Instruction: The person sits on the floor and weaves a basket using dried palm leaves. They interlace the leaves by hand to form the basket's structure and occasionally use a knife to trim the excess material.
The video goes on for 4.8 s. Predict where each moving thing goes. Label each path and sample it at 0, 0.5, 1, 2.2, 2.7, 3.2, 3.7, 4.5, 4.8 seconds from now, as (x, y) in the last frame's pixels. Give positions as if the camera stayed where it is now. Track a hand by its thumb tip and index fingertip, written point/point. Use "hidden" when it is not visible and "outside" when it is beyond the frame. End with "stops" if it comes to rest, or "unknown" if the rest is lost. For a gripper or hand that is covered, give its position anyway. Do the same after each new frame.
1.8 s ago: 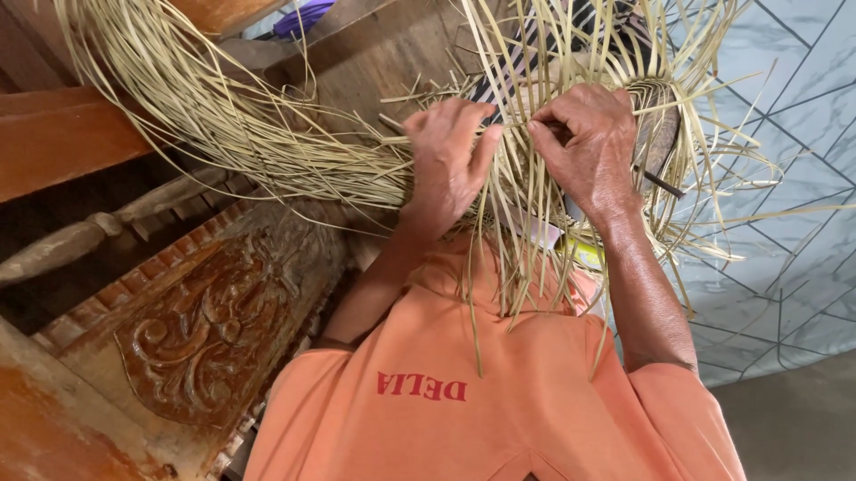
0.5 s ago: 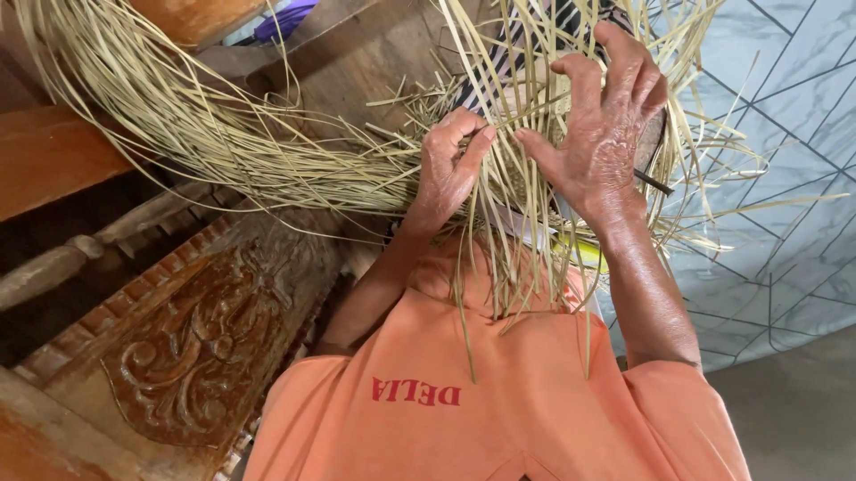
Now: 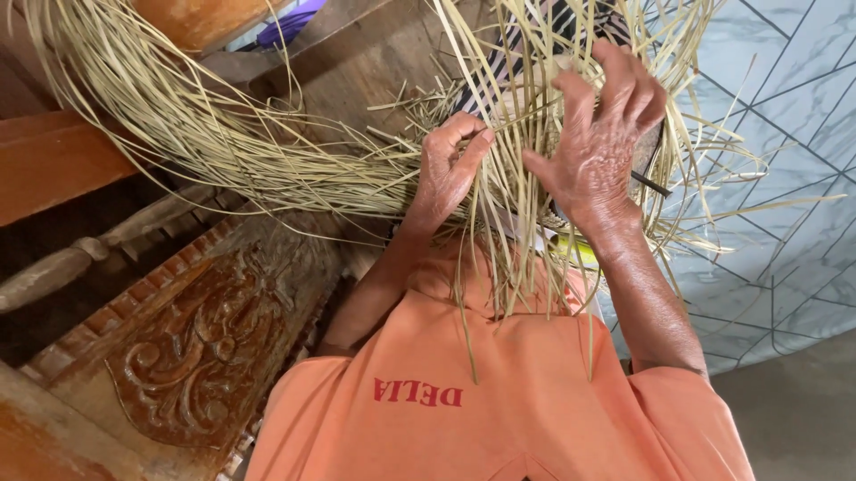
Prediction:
partly woven palm-leaf basket on a wooden form: (568, 140) (569, 146) (567, 147) (569, 144) (572, 145) (574, 146) (577, 142) (586, 139) (588, 134)
left hand: (490, 130)/(484, 148) (492, 129)/(497, 139) (491, 128)/(492, 137) (497, 123)/(494, 138) (506, 122)/(500, 137) (514, 117)/(524, 106) (512, 120)/(523, 125) (528, 115)/(515, 130) (526, 110)/(521, 137)
right hand: (528, 147)/(560, 78) (508, 145)/(504, 131) (491, 117)/(496, 110) (498, 115)/(499, 101) (523, 142)/(509, 136) (509, 106)/(511, 94) (530, 141)/(519, 138) (559, 103)/(580, 101) (543, 170)/(552, 180)

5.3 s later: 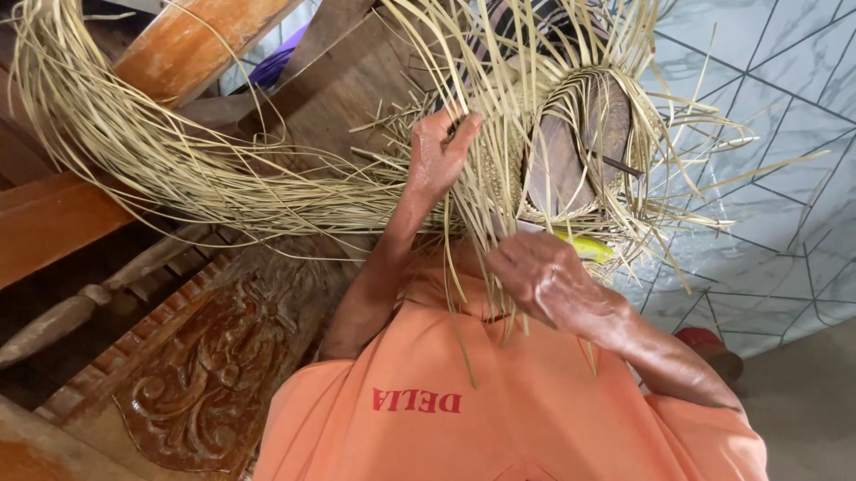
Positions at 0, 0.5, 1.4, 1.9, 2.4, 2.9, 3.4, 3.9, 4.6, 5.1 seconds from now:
partly woven palm-leaf basket on a wooden form: (546, 139) (548, 138) (546, 140) (544, 137) (541, 139) (533, 140) (527, 143) stops
left hand: (477, 116)/(480, 119) (479, 120)/(462, 145) (471, 122)/(468, 101) (473, 120)/(477, 104) (470, 121)/(477, 112) (460, 131)/(450, 154) (441, 133)/(437, 138) (456, 132)/(441, 146) (448, 135)/(436, 150) (450, 133)/(453, 141)
right hand: (511, 258)/(505, 269) (637, 251)/(611, 259) (547, 139)/(541, 148) (561, 127)/(551, 140) (543, 150)/(537, 162) (445, 186)/(442, 197) (402, 201)/(391, 176) (538, 226)/(526, 203) (529, 141)/(460, 124) (442, 129)/(454, 119)

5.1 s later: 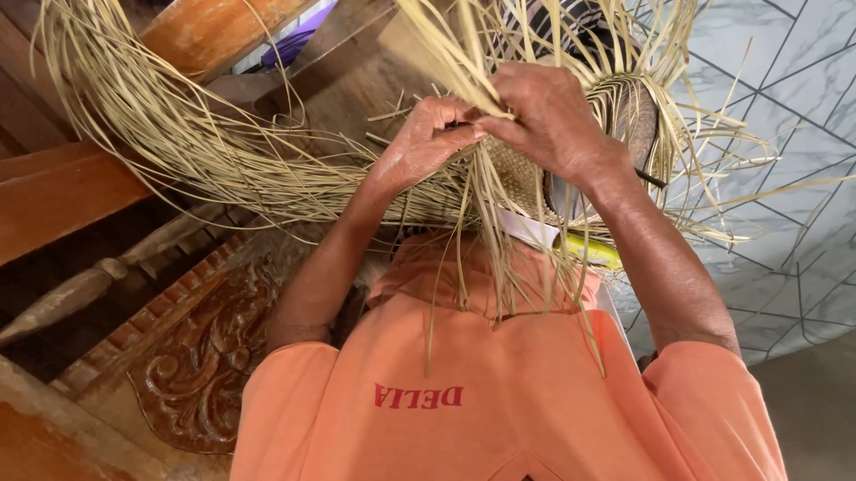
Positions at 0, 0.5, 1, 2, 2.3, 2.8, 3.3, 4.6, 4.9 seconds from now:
left hand: (487, 130)/(489, 138) (487, 121)/(470, 81) (488, 139)/(451, 76) (496, 121)/(472, 143) (486, 125)/(488, 139) (498, 119)/(500, 126) (502, 126)/(505, 118) (506, 117)/(513, 114) (505, 112)/(503, 122)
right hand: (478, 125)/(490, 115) (466, 115)/(480, 114) (475, 127)/(489, 144) (485, 111)/(501, 110) (517, 114)/(517, 128) (496, 84)/(492, 91) (500, 111)/(513, 116) (512, 114)/(519, 110) (514, 129)/(521, 122)

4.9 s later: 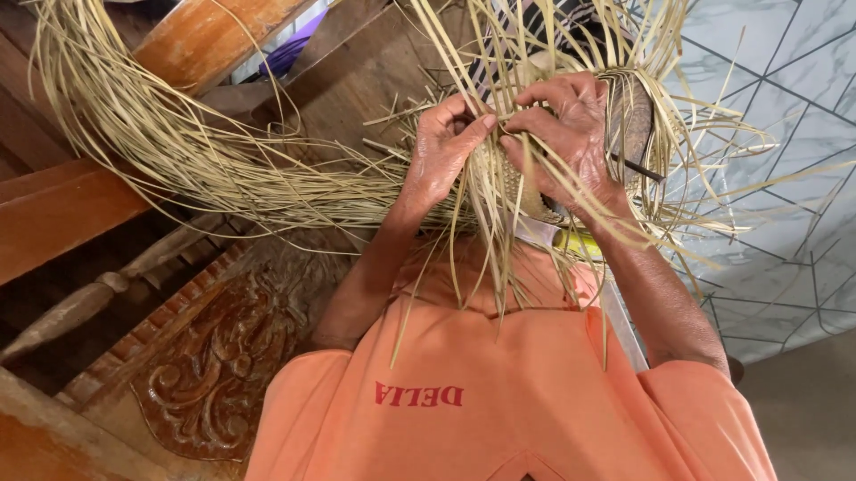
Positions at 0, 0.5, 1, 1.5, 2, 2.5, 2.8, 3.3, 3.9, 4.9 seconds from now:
partly woven palm-leaf basket on a wooden form: (556, 139) (558, 139) (558, 140) (563, 139) (568, 138) (569, 137) (571, 138) (575, 137) stops
left hand: (493, 116)/(491, 126) (498, 122)/(508, 123) (502, 123)/(512, 112) (502, 120)/(503, 109) (509, 118)/(514, 122) (522, 115)/(524, 104) (520, 118)/(522, 106) (527, 114)/(531, 119) (514, 106)/(523, 105) (524, 111)/(536, 102)
right hand: (503, 133)/(510, 125) (528, 105)/(532, 115) (479, 92)/(489, 94) (502, 105)/(513, 100) (523, 113)/(507, 116) (508, 111)/(527, 100) (518, 97)/(530, 103) (543, 118)/(529, 114) (519, 95)/(536, 93) (542, 61)/(546, 83)

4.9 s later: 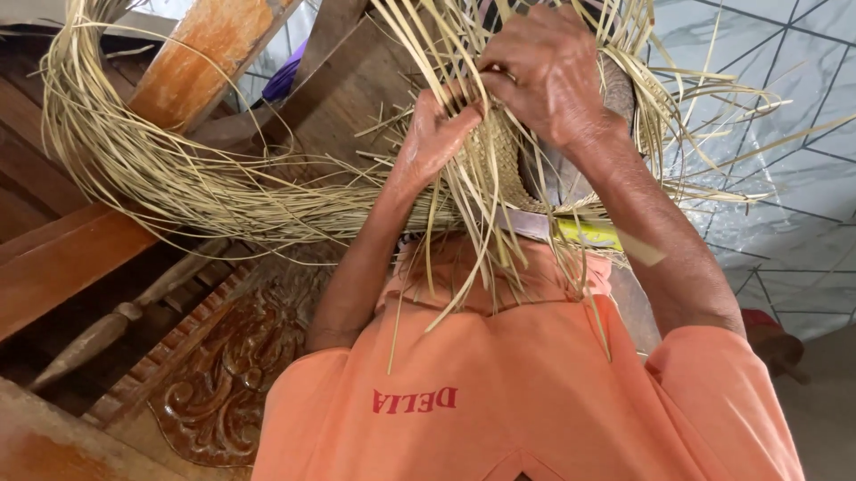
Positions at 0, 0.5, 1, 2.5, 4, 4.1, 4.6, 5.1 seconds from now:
left hand: (480, 110)/(493, 99) (493, 106)/(497, 80) (491, 106)/(492, 106) (473, 141)/(471, 87) (498, 104)/(489, 72) (500, 102)/(488, 71) (452, 74)/(483, 85) (510, 102)/(508, 90)
right hand: (488, 59)/(496, 80) (482, 82)/(484, 78) (463, 61)/(497, 64) unknown

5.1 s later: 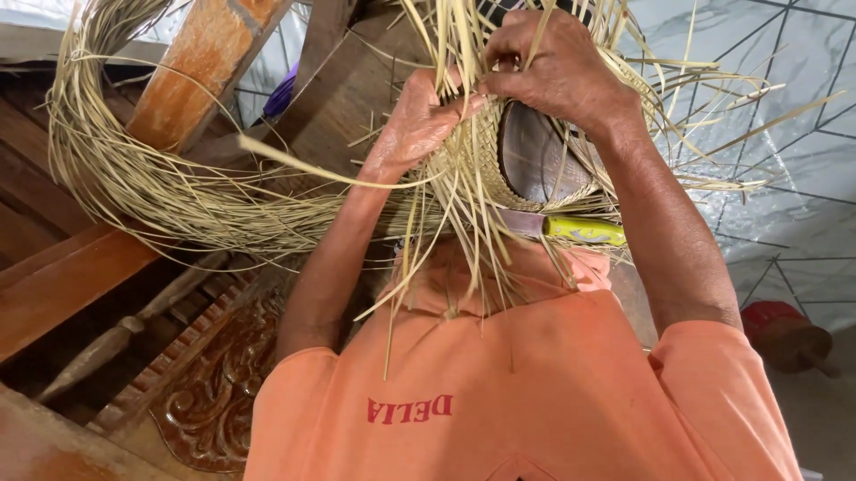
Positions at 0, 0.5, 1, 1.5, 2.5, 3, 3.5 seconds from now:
left hand: (480, 101)/(479, 90) (495, 119)/(498, 86) (498, 110)/(506, 88) (494, 102)/(480, 117) (501, 94)/(474, 112) (505, 97)/(500, 96) (512, 96)/(517, 71)
right hand: (483, 84)/(491, 76) (483, 76)/(480, 81) (493, 68)/(507, 79) (490, 64)/(497, 69) (500, 61)/(504, 69) (529, 96)/(542, 97) (507, 61)/(525, 60)

